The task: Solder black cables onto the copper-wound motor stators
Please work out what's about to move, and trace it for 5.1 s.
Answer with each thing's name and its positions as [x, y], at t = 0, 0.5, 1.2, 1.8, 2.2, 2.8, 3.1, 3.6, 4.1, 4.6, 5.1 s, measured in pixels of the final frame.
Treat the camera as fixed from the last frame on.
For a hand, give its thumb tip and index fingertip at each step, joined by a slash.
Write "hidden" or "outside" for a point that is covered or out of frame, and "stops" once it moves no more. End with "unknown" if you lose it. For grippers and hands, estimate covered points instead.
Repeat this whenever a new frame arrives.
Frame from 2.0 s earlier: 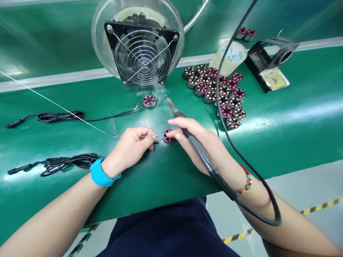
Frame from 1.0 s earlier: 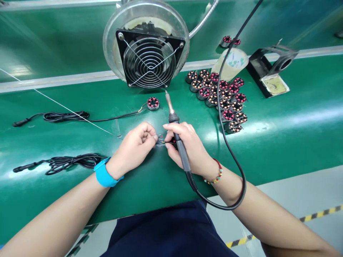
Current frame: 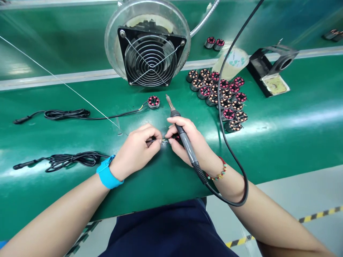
soldering iron: [183, 138] [179, 139] [216, 176] [212, 169] [188, 147] [178, 142] [177, 143] [194, 148] [220, 175] stops
bundled black cable: [72, 160] [74, 160] [80, 157] [81, 157] [78, 158] [80, 158] [81, 159] [77, 160] [81, 159] stops
right hand: [171, 139]/[164, 123] [170, 136]/[161, 122] [190, 163]/[191, 158] [185, 156]/[186, 143] [174, 142]/[164, 128] [170, 137]/[159, 126] [166, 136]/[158, 126] [178, 136]/[171, 121] [190, 161]/[192, 158] [191, 161]/[193, 156] [193, 163]/[194, 157]

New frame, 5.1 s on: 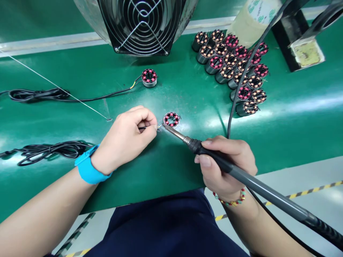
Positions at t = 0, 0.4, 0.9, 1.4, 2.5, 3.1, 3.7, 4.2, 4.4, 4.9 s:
soldering iron: [238, 173] [240, 174] [214, 142] [178, 129] [184, 127] [178, 131] [183, 124] [235, 173] [229, 173] [228, 169]
bundled black cable: [53, 151] [52, 152] [49, 153] [46, 152] [42, 153] [46, 152] [45, 154] [53, 150] [56, 150] [57, 149]
right hand: [199, 154]/[202, 147] [203, 151]/[205, 145] [182, 126]/[171, 110] [169, 125]/[156, 109] [167, 125]/[161, 105] [170, 126]/[153, 119] [170, 122]/[158, 101] [199, 154]/[200, 145] [195, 156]/[194, 147] [195, 153]/[194, 143]

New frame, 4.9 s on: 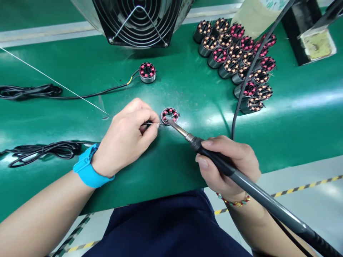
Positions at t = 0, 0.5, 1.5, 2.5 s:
soldering iron: [234, 173] [225, 146] [178, 125] [177, 123]
bundled black cable: [46, 152] [40, 154] [30, 156] [27, 156]
left hand: [154, 122]/[157, 129] [152, 121]/[157, 126] [157, 122]/[152, 124] [157, 116]/[154, 125]
right hand: [197, 154]/[196, 144] [185, 124]/[174, 109] [168, 126]/[157, 103] [168, 120]/[156, 100]

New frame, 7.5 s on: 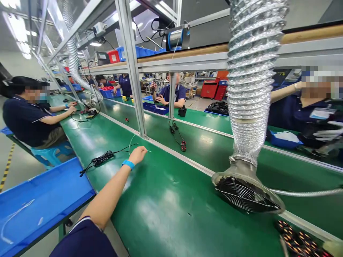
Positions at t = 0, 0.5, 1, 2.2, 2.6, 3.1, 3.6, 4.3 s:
bundled black cable: [104, 156] [103, 156] [124, 162] [175, 199] stops
bundled black cable: [99, 162] [98, 162] [119, 167] [167, 207] stops
left hand: [151, 156]/[149, 154] [135, 155]/[133, 152] [146, 174]/[145, 175] [232, 254]/[221, 254] [225, 242]/[226, 252] outside outside [228, 242]/[221, 247]

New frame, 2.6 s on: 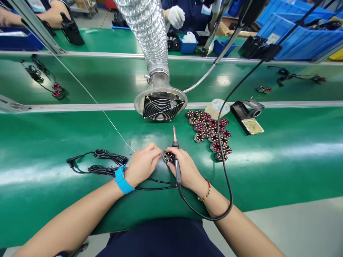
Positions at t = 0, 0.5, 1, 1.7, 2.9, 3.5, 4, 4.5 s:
soldering iron: [177, 161] [182, 161] [178, 163] [178, 167] [194, 161] [194, 162] [193, 161] [187, 165]
left hand: [159, 153]/[162, 157] [164, 159]/[163, 162] [167, 159]/[161, 166] [160, 151]/[157, 158] [166, 167]/[164, 169] [168, 164]/[165, 166] [171, 161]/[167, 172] [173, 168]/[167, 171]
right hand: [170, 163]/[165, 150] [168, 163]/[171, 147] [167, 162]/[168, 150] [167, 165]/[168, 151] [179, 161]/[183, 146] [178, 160]/[183, 145] [176, 162]/[182, 146] [173, 165]/[175, 152]

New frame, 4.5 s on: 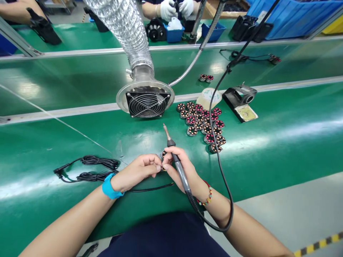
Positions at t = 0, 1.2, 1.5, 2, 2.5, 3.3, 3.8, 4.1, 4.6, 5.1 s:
soldering iron: [177, 161] [201, 170] [200, 169] [198, 167] [179, 161] [172, 160] [175, 159] [174, 160] [172, 157] [186, 163]
left hand: [164, 166]/[159, 170] [155, 156]/[155, 161] [155, 154]/[155, 160] [154, 155]/[155, 160] [154, 155]/[156, 160] [154, 154]/[152, 156] [157, 157]/[156, 160] [156, 159]/[156, 161] [153, 156]/[154, 159] [154, 156]/[155, 159]
right hand: [164, 164]/[164, 150] [178, 159]/[175, 161] [178, 159]/[175, 161] [178, 158]/[176, 155] [165, 154]/[161, 145] [162, 157]/[157, 147] [163, 157]/[161, 144] [163, 158]/[159, 145] [163, 155]/[156, 145] [172, 154]/[168, 144]

